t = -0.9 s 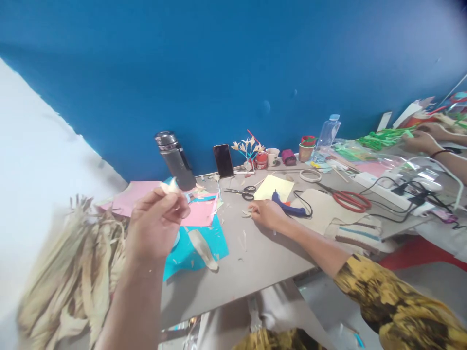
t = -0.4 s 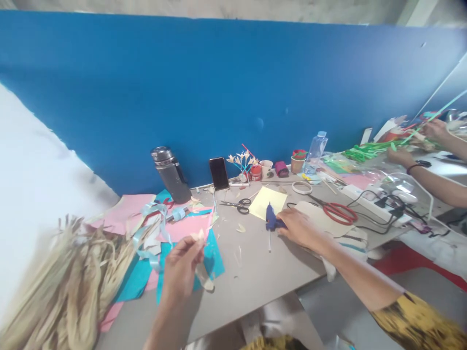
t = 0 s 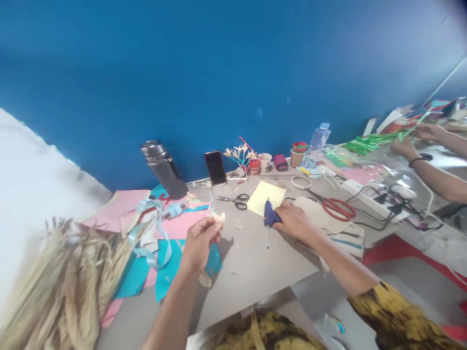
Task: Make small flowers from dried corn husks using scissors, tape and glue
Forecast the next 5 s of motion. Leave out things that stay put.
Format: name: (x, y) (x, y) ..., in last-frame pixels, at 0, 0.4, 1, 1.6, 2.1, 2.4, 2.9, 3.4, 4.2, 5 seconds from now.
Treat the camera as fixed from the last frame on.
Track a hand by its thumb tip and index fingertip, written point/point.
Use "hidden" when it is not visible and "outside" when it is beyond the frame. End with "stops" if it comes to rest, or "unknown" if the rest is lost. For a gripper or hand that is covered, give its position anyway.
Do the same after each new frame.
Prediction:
blue hot glue gun: (271, 215) (276, 209) (277, 219) (285, 213) (282, 224) (276, 231) (277, 231) (278, 233) (278, 230) (278, 223)
small corn husk flower: (219, 218) (215, 218) (190, 222) (245, 216) (240, 212) (241, 216) (245, 217) (246, 218) (246, 218) (232, 217)
left hand: (222, 225)/(218, 229) (217, 225)/(212, 226) (190, 229)/(185, 230) (252, 215)/(249, 213) (241, 217)/(236, 220) (242, 218)/(238, 222) (247, 220)/(244, 223) (248, 220)/(242, 224) (247, 220)/(243, 223) (232, 219)/(227, 223)
right hand: (275, 224)/(276, 214) (282, 218)/(278, 210) (287, 226)/(280, 220) (290, 220)/(284, 211) (287, 240)/(284, 238) (279, 243)/(279, 241) (281, 245)/(282, 243) (282, 246)/(285, 244) (282, 246)/(286, 244) (278, 233)/(283, 230)

